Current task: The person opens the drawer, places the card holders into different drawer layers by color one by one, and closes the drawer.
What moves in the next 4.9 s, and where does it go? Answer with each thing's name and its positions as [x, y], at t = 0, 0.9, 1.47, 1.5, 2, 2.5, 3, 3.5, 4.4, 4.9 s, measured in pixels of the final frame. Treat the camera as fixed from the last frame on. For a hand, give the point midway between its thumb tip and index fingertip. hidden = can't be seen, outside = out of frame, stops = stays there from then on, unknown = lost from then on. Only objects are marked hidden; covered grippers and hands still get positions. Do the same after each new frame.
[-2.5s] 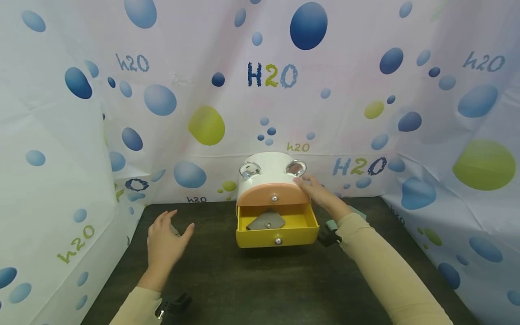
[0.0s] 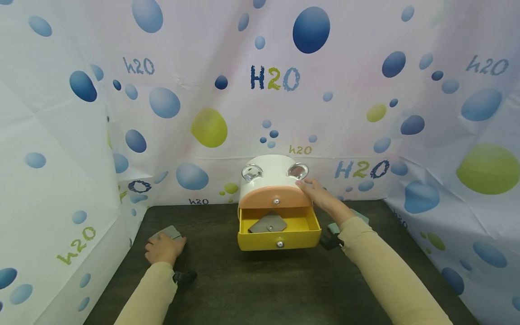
grey card holder: [166, 237] [166, 238] [166, 238] [166, 238] [178, 229] [192, 223] [209, 219] [227, 212] [248, 203] [258, 209]
left hand: [169, 238] [171, 242] [170, 244] [171, 244] [177, 233] [189, 224] [207, 219] [226, 211] [248, 204] [257, 210]

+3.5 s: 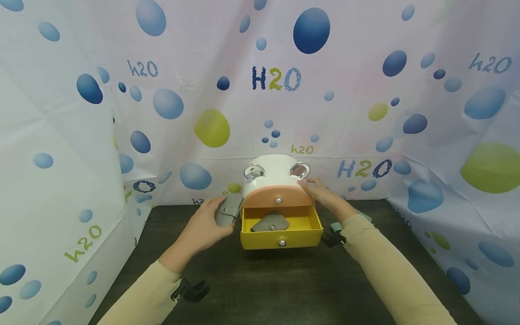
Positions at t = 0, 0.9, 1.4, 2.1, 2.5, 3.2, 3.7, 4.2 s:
grey card holder: [229, 210] [250, 202] [259, 208] [263, 215] [265, 217] [272, 222] stops
left hand: [228, 210] [250, 204] [258, 210] [261, 217] [263, 219] [263, 215] stops

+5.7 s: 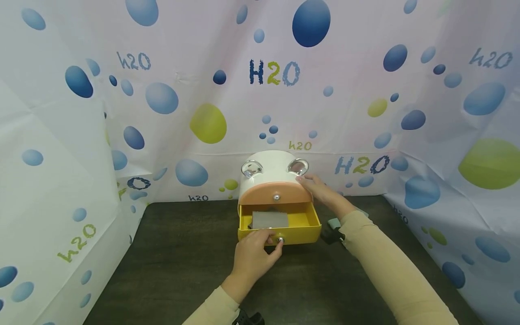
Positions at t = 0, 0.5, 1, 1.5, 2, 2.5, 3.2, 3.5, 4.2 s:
yellow drawer: [279, 228] [279, 229] [279, 228] [278, 225] [277, 222] [277, 219] [277, 215] stops
left hand: [279, 241] [278, 243] [279, 242] [277, 236] [277, 231] [278, 226] [277, 219] stops

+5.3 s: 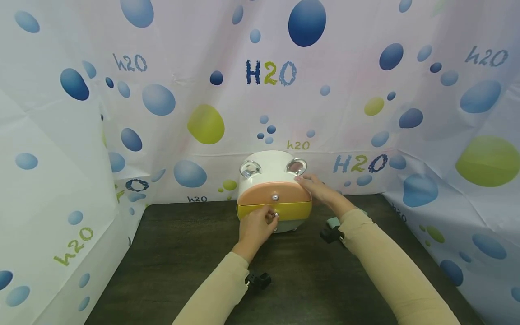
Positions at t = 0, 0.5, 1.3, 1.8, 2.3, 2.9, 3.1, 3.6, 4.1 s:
left hand: [275, 217] [275, 217] [269, 215] [257, 200] [247, 186] [244, 177] stops

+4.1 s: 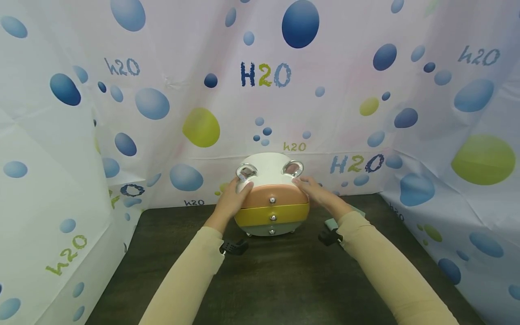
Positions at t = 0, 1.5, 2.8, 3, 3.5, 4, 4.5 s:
right hand: [298, 178] [302, 185] [298, 207] [293, 215] [280, 229] [274, 235] [273, 235]

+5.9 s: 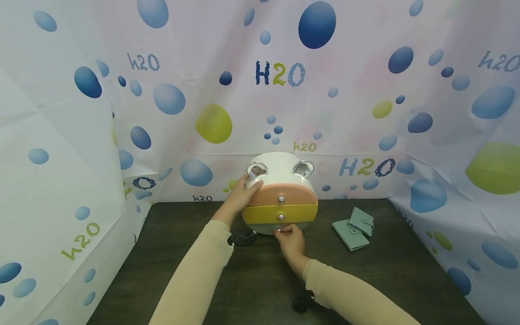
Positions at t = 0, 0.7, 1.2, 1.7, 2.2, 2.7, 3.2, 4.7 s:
pale green drawer: [279, 228] [279, 229] [279, 230] [279, 232] [280, 234] [280, 236] [280, 238] [280, 244]
right hand: [278, 232] [278, 234] [278, 235] [278, 238] [279, 242] [279, 246] [279, 249] [279, 259]

